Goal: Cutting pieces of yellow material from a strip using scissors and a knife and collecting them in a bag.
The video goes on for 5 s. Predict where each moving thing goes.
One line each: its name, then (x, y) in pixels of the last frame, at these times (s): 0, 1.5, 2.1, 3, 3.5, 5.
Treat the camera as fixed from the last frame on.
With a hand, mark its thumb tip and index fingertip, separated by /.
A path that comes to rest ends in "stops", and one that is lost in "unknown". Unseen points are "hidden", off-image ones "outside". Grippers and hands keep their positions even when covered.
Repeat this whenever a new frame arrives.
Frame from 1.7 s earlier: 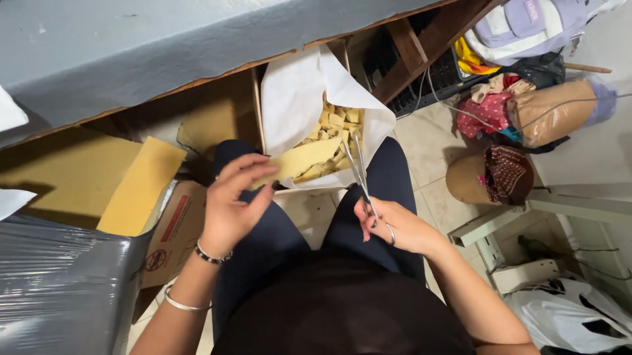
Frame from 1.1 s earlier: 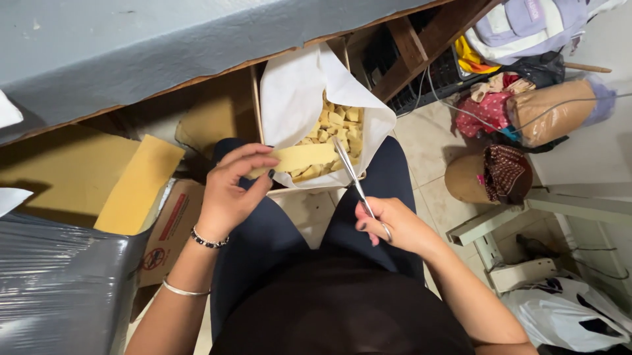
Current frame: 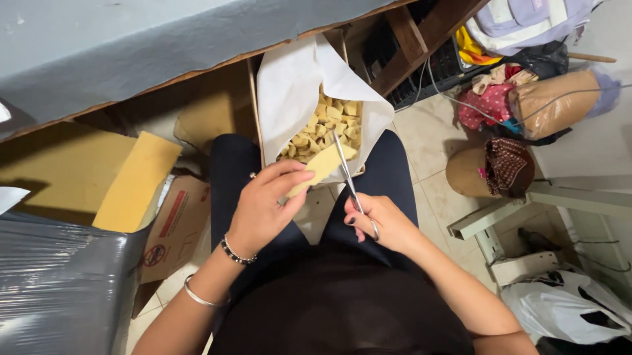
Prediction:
metal scissors: (352, 185) (358, 194) (347, 197) (351, 188) (344, 194) (413, 167)
narrow yellow foam strip: (318, 168) (311, 156) (318, 161) (316, 156) (324, 167) hidden
left hand: (305, 189)/(312, 176) (305, 168)/(309, 154) (315, 171)/(315, 164) (300, 160)/(312, 156) (313, 162)/(318, 165) (209, 228)/(205, 208)
right hand: (343, 216)/(351, 224) (365, 232)/(357, 232) (349, 235)/(349, 234) (351, 230)/(363, 235) (341, 237)/(359, 238) (439, 192)/(397, 195)

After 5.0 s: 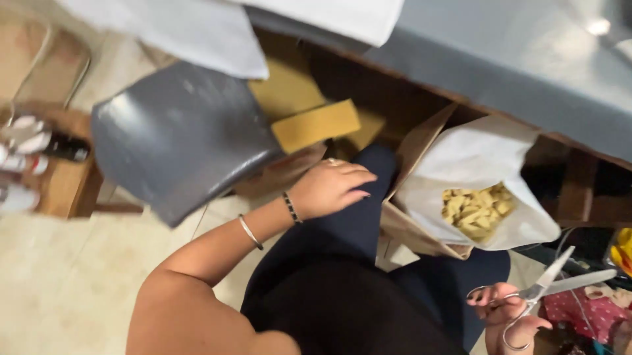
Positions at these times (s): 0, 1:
metal scissors: (533, 294) (583, 9)
left hand: (367, 193)/(375, 179) outside
right hand: (548, 332)/(492, 302) (617, 14)/outside

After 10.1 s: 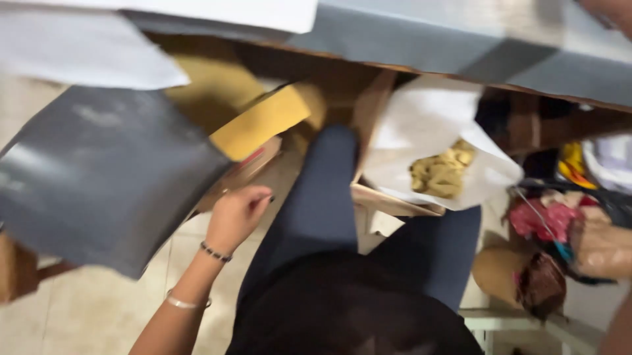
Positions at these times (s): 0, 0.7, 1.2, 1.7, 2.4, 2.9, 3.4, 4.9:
metal scissors: hidden outside outside (609, 280) (564, 230) (584, 199) hidden (448, 203)
large ragged yellow foam piece: hidden outside outside outside (475, 169) (499, 165) (502, 154) (417, 75)
left hand: (267, 199)/(271, 193) (327, 186)/(331, 179) outside outside (436, 184)/(446, 171) (427, 166)/(439, 164) (451, 219)/(476, 207) (451, 172)/(449, 136)

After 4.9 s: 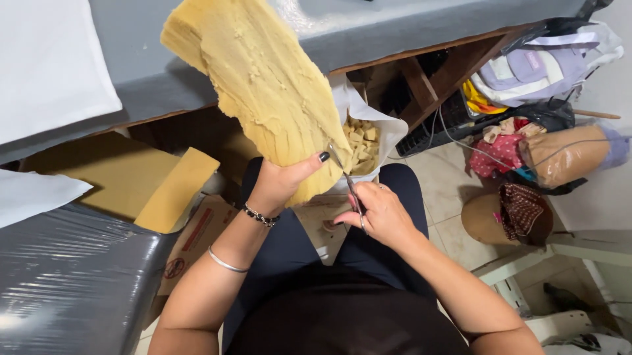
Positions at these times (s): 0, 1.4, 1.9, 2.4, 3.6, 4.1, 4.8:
metal scissors: (350, 183) (367, 186) (370, 190) (370, 178) (373, 194) (367, 179) (367, 173)
large ragged yellow foam piece: (267, 94) (305, 109) (309, 115) (322, 134) (335, 154) (328, 144) (334, 155)
left hand: (324, 158)/(312, 130) (355, 177)/(340, 147) (332, 181)/(325, 145) (348, 153)/(330, 115) (348, 170)/(341, 133) (347, 152)/(337, 108) (346, 157)/(342, 126)
right hand: (336, 224)/(355, 207) (343, 230)/(361, 192) (352, 210)/(375, 203) (356, 230)/(370, 195) (347, 228)/(357, 156) (348, 216)/(371, 204) (333, 216)/(365, 193)

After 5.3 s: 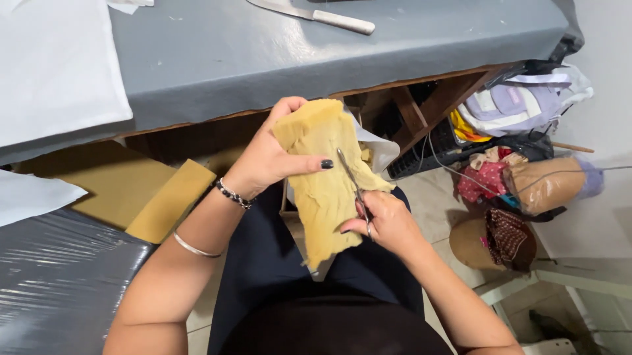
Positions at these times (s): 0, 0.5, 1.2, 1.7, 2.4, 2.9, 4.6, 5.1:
metal scissors: (357, 187) (356, 187) (360, 183) (361, 187) (358, 177) (359, 170) hidden (397, 165)
large ragged yellow foam piece: (324, 176) (323, 178) (311, 164) (326, 180) (328, 185) (325, 181) hidden (343, 183)
left hand: (324, 164)/(311, 110) (335, 166)/(329, 121) (319, 133)/(307, 98) (346, 146)/(345, 121) (350, 162)/(350, 145) (349, 158)/(340, 132) (369, 180)/(358, 176) (292, 217)/(292, 198)
right hand: (341, 231)/(363, 215) (338, 232)/(355, 199) (349, 242)/(361, 213) (344, 235)/(363, 207) (339, 222)/(358, 200) (340, 213)/(359, 212) unknown

